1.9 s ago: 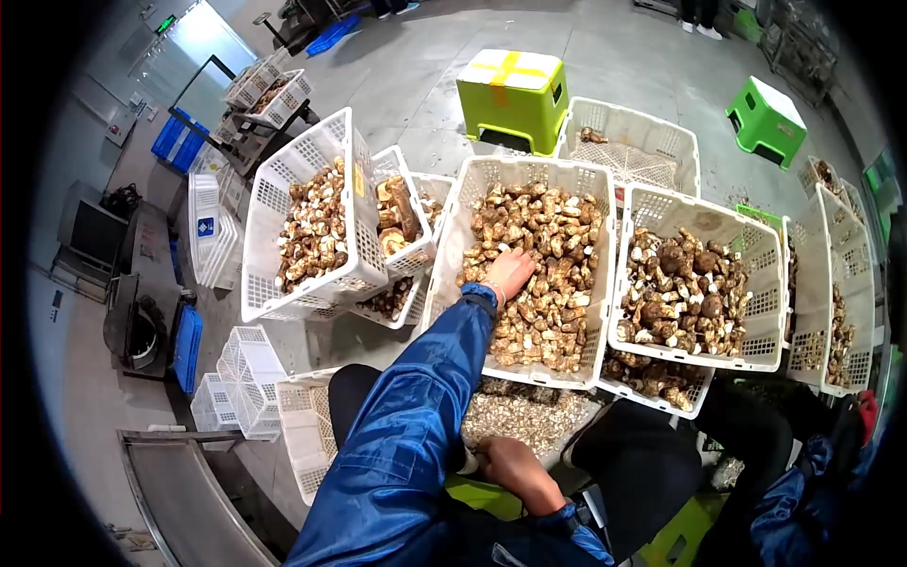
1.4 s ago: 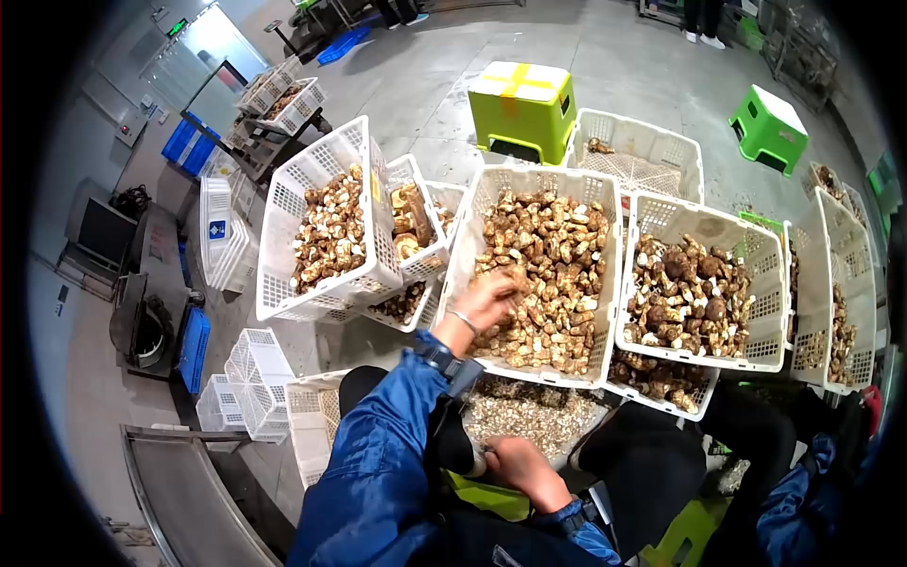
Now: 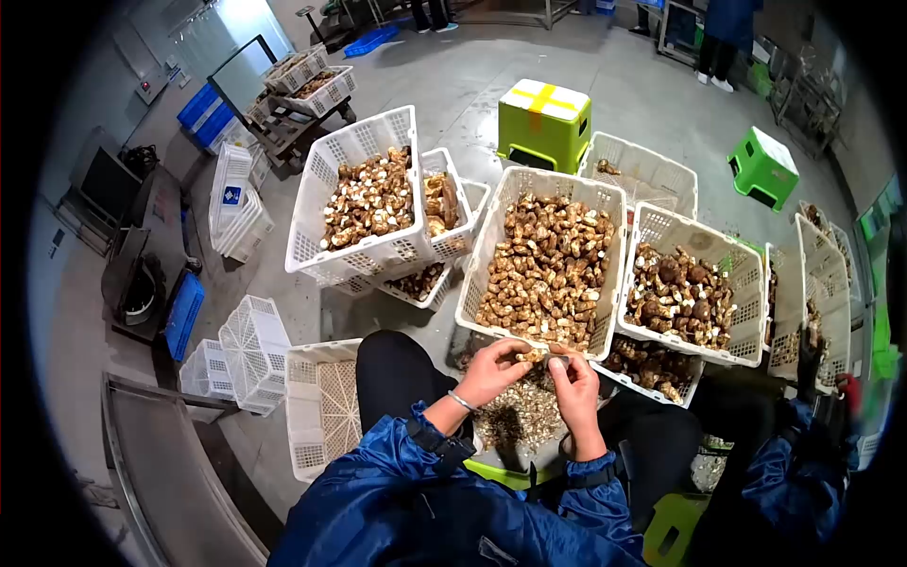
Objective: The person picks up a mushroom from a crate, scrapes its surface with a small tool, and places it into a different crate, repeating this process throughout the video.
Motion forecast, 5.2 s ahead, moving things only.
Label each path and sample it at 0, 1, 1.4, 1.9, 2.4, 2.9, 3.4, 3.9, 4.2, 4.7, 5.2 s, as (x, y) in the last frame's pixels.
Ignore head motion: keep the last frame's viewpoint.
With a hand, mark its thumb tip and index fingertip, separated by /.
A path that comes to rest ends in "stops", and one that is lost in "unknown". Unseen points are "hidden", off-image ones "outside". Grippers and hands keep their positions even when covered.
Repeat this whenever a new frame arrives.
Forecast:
small scraping knife: (551, 354) (551, 373) (551, 372) (554, 369) (555, 368) (554, 369) (552, 369) (554, 370) (551, 371) (552, 372) (561, 367)
brown mushroom with pale stem: (533, 356) (532, 374) stops
left hand: (528, 365)/(529, 348) (529, 380)/(531, 365) (529, 378)/(532, 369) (528, 375)/(534, 368) (526, 371)/(535, 368) (523, 370)/(533, 368) (526, 371)/(532, 367) (529, 378)/(535, 367) (529, 377)/(537, 370) stops
right hand: (553, 362)/(552, 356) (557, 380)/(556, 374) (557, 380)/(557, 375) (558, 378)/(559, 375) (561, 375)/(559, 369) (557, 378)/(557, 374) (558, 374)/(557, 371) (557, 379)/(557, 377) (557, 378)/(557, 374) (556, 379)/(557, 379) (570, 368)/(565, 366)

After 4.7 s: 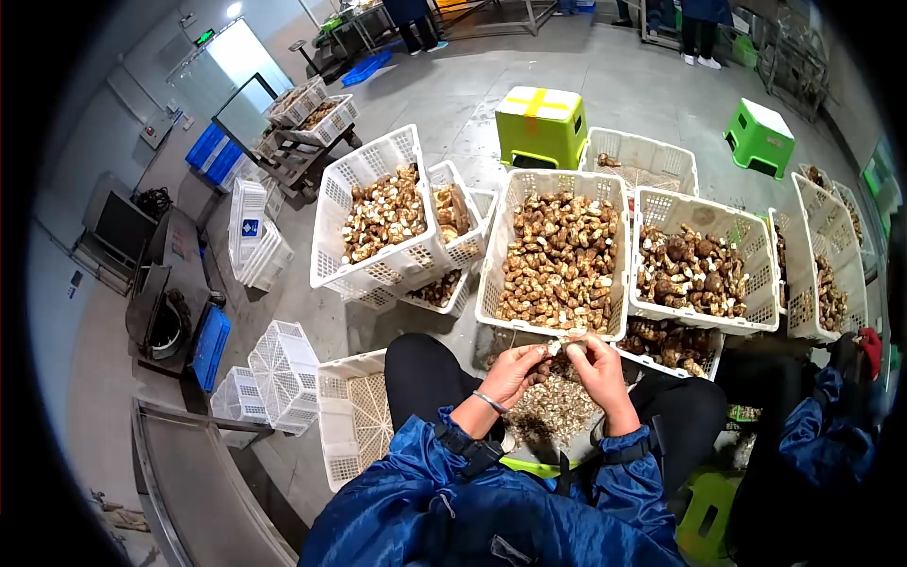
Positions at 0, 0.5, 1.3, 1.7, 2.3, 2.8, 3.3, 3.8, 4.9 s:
brown mushroom with pale stem: hidden hidden hidden hidden (548, 307) (559, 329) (556, 336) stops
left hand: (541, 348)/(551, 350) (542, 347)/(553, 351) (500, 230)/(508, 237) (541, 291)/(543, 285) (543, 306)/(552, 295) (554, 337)/(555, 321) (551, 340)/(548, 332) (548, 335)/(551, 330) (548, 345)/(547, 334)
right hand: (569, 350)/(571, 350) (582, 339)/(578, 338) (555, 359)/(554, 350) (553, 352)/(557, 348) (569, 331)/(570, 327) (577, 337)/(575, 331) (574, 341)/(573, 340) (572, 344)/(576, 347) (571, 350)/(568, 343)

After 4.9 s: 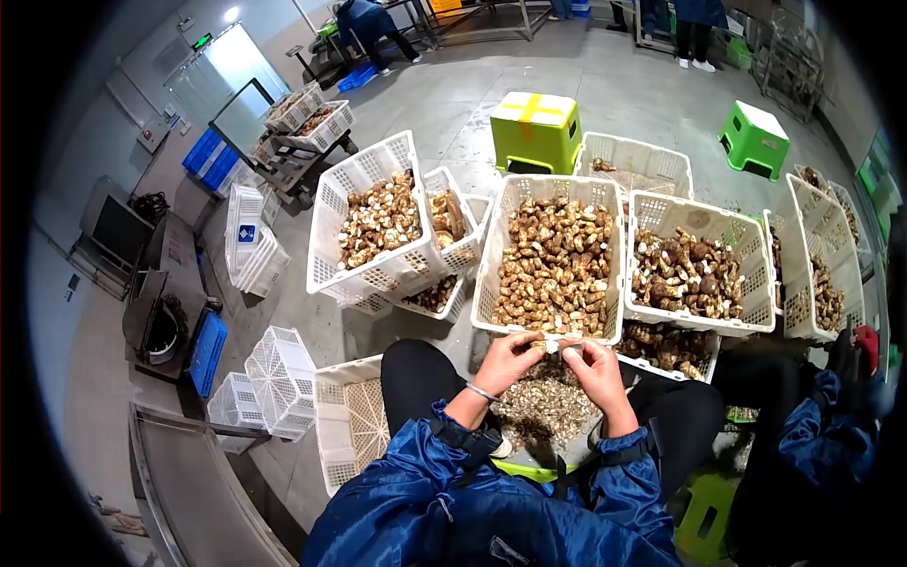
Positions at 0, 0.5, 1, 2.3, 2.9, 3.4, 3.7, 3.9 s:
left hand: (543, 349)/(542, 338) (543, 347)/(544, 337) (542, 343)/(550, 340) (537, 338)/(547, 349) (537, 344)/(541, 353) (521, 329)/(528, 338) (440, 237)/(453, 231) (532, 288)/(530, 279)

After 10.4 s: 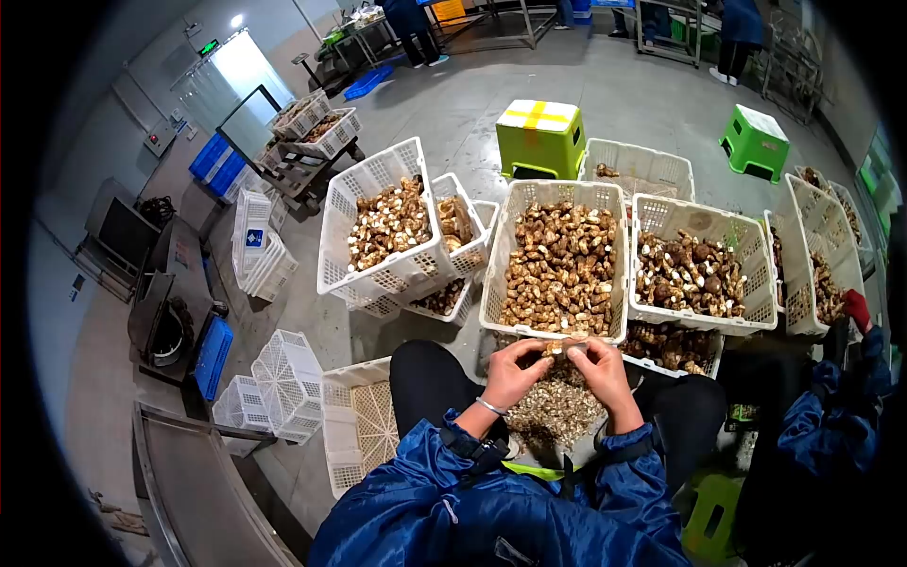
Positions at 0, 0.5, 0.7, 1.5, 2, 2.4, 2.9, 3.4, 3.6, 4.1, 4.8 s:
left hand: (550, 359)/(545, 343) (547, 355)/(546, 343) (548, 358)/(544, 343) (542, 348)/(546, 345) (543, 349)/(546, 344) (545, 354)/(547, 346) (545, 351)/(547, 346) (545, 352)/(544, 346) (546, 354)/(545, 347) (543, 348)/(546, 343) (534, 345)/(545, 349)

